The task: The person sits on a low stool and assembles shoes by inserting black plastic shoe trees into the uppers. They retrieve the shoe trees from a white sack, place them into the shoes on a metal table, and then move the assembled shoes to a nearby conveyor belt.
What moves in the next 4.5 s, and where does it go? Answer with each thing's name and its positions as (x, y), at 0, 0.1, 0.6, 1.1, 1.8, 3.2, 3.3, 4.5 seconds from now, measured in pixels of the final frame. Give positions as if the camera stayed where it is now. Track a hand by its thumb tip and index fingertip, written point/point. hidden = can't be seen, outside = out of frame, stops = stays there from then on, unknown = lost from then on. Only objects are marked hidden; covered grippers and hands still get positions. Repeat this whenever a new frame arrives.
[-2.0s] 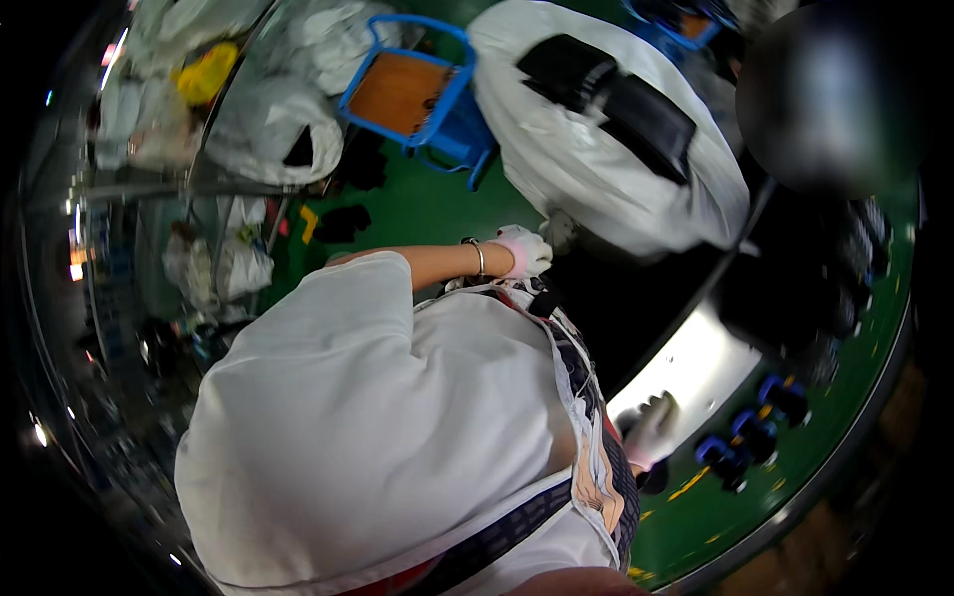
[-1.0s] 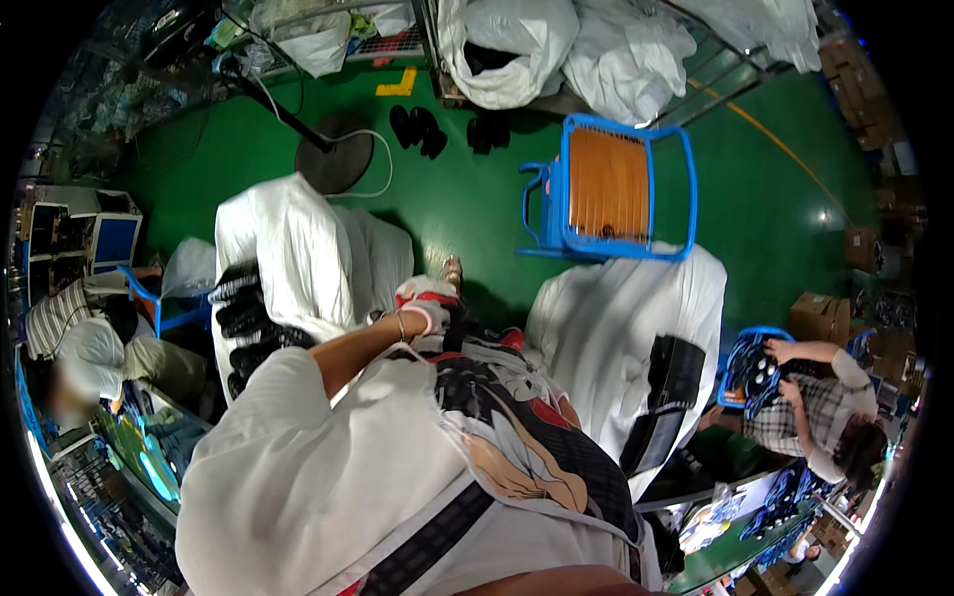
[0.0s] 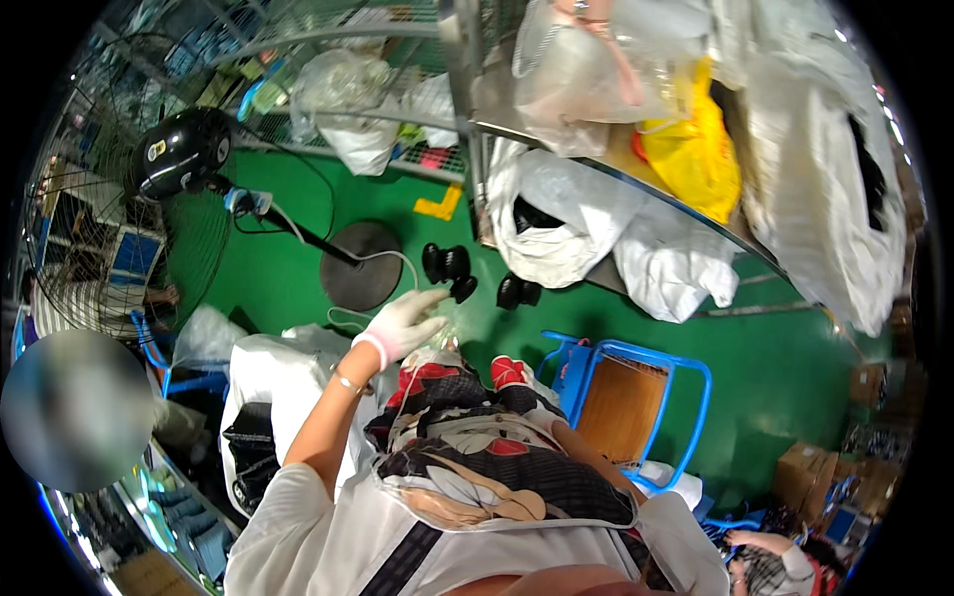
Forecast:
stuffed clear plastic bag: (558, 186) (558, 186) (558, 186) (548, 173) (555, 206) (373, 207) (375, 210) (448, 229)
left hand: (444, 323)/(443, 294) (447, 301)/(448, 276) (487, 189)/(467, 175) (484, 167)/(475, 169) (490, 196)/(458, 164) (353, 208)/(344, 211) (356, 210)/(347, 211) (472, 250)/(475, 238)
right hand: (513, 419)/(515, 418) (512, 411)/(515, 411) (523, 371)/(528, 369) (573, 177)/(584, 167) (584, 201)/(594, 184) (632, 174)/(647, 160) (625, 174)/(639, 159) (535, 152)/(559, 140)

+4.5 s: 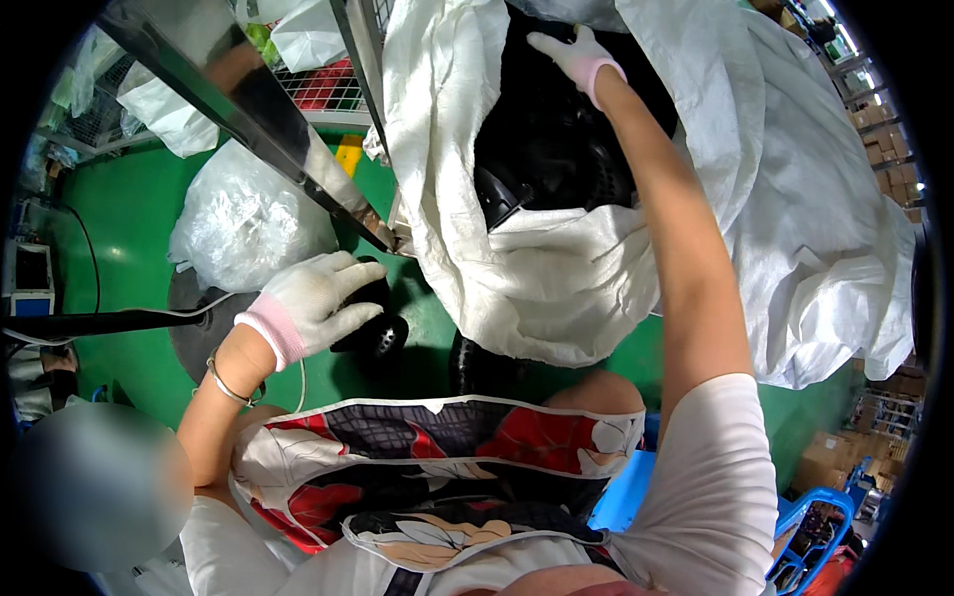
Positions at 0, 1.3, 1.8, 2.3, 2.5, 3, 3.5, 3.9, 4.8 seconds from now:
left hand: (369, 311)/(374, 270) (394, 89)/(437, 31) (354, 125)/(391, 59) (397, 112)/(400, 47) (360, 95)/(374, 35) (326, 62)/(369, 0) (496, 24)/outside (567, 76)/(562, 51) (617, 117)/(591, 63)
right hand: (527, 40)/(573, 29) (688, 56)/(692, 35) (689, 73)/(699, 67) (681, 82)/(691, 82) (672, 78)/(682, 79) (652, 77)/(663, 79) (654, 107)/(662, 91) (680, 128)/(680, 110) (644, 141)/(655, 89)

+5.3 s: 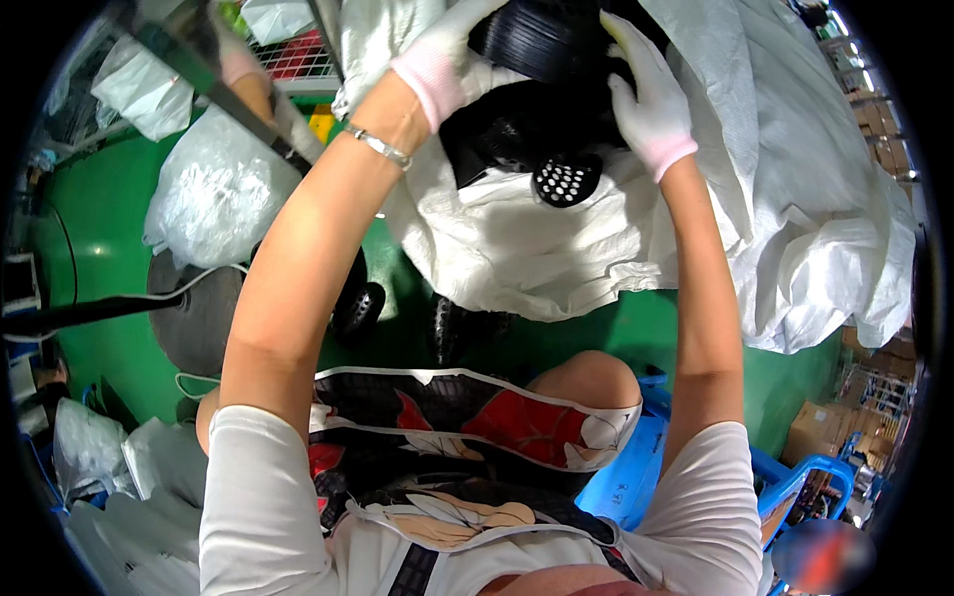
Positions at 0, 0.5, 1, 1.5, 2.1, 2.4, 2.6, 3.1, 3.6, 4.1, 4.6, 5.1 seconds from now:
stack of black shoe trees: (537, 37) (380, 300) (358, 307) (403, 295) (389, 274) (383, 286) (376, 281) (380, 303) stops
left hand: outside (346, 275)/(405, 219) (311, 346)/(328, 327) (366, 332)/(356, 298) (380, 323)/(368, 296) (380, 328)/(385, 304) (374, 324)/(384, 306) (273, 334)/(292, 318) outside outside (230, 6)/outside (219, 13)/outside
right hand: (622, 74)/(606, 15) (534, 169)/(510, 137) (357, 278)/(348, 285) (387, 293)/(413, 294) (378, 269)/(389, 269) (368, 282)/(401, 259) (369, 282)/(402, 263) (491, 156)/(487, 167) (687, 17)/(694, 8) (623, 84)/(630, 73) (597, 69)/(631, 66) (600, 53)/(614, 50)

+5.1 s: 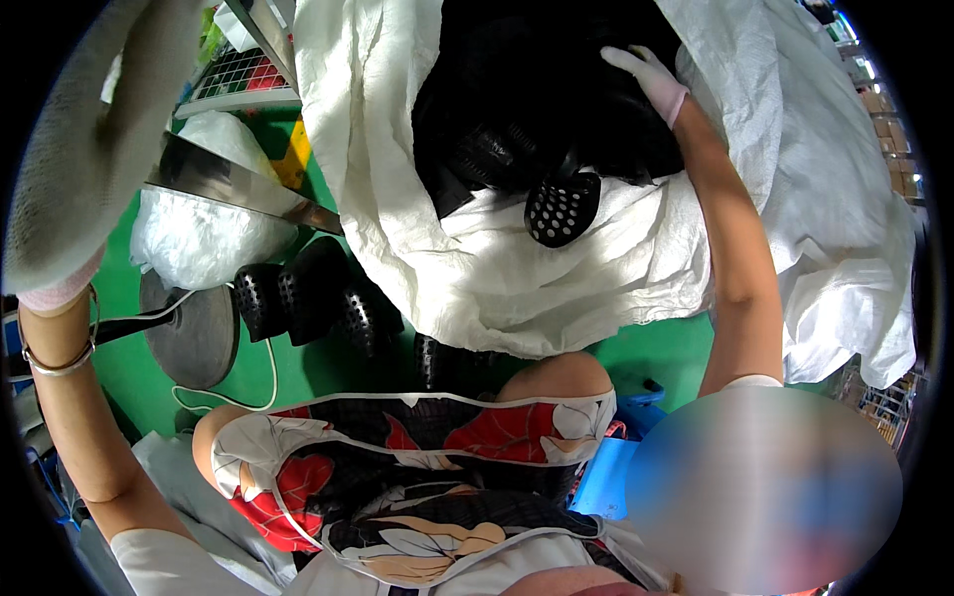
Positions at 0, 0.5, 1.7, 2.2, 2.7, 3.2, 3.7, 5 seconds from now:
stack of black shoe trees: hidden (619, 104) (411, 234) (270, 396) (352, 345) (351, 304) (357, 293) (334, 294)
stack of black shoe trees: (435, 362) (435, 362) (435, 362) (435, 362) (435, 362) (435, 362) (435, 362) (398, 294)
left hand: (137, 86)/(157, 42) (137, 98)/(155, 68) (300, 163)/(307, 108) (271, 325)/(309, 315) (360, 320)/(375, 314) (381, 317)/(372, 303) (382, 311)/(334, 280) (377, 321)/(382, 266)
right hand: (602, 51)/(620, 45) (592, 66)/(605, 58) (574, 145)/(561, 54) (322, 307)/(275, 291) (394, 355)/(384, 335) (377, 303)/(387, 277) (452, 349)/(476, 348) (410, 286)/(433, 269)

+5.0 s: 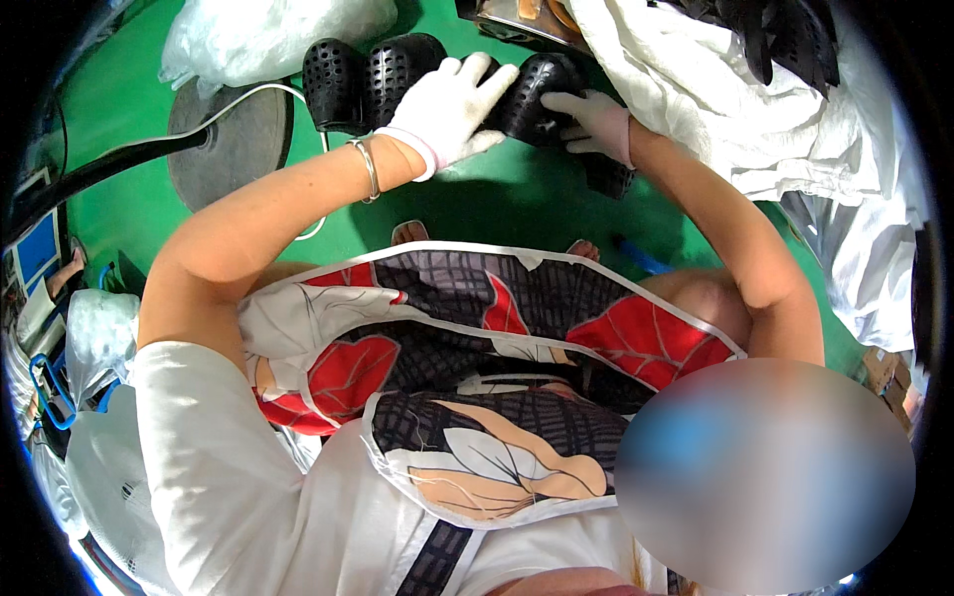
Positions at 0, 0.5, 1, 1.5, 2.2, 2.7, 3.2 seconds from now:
stack of black shoe trees: (540, 98) (513, 92) (534, 90) stops
left hand: (495, 133)/(518, 66) (463, 140)/(502, 70) (477, 131)/(488, 67) outside unknown
right hand: (544, 99)/(558, 97) (522, 123)/(511, 101) (525, 185)/(538, 167) unknown

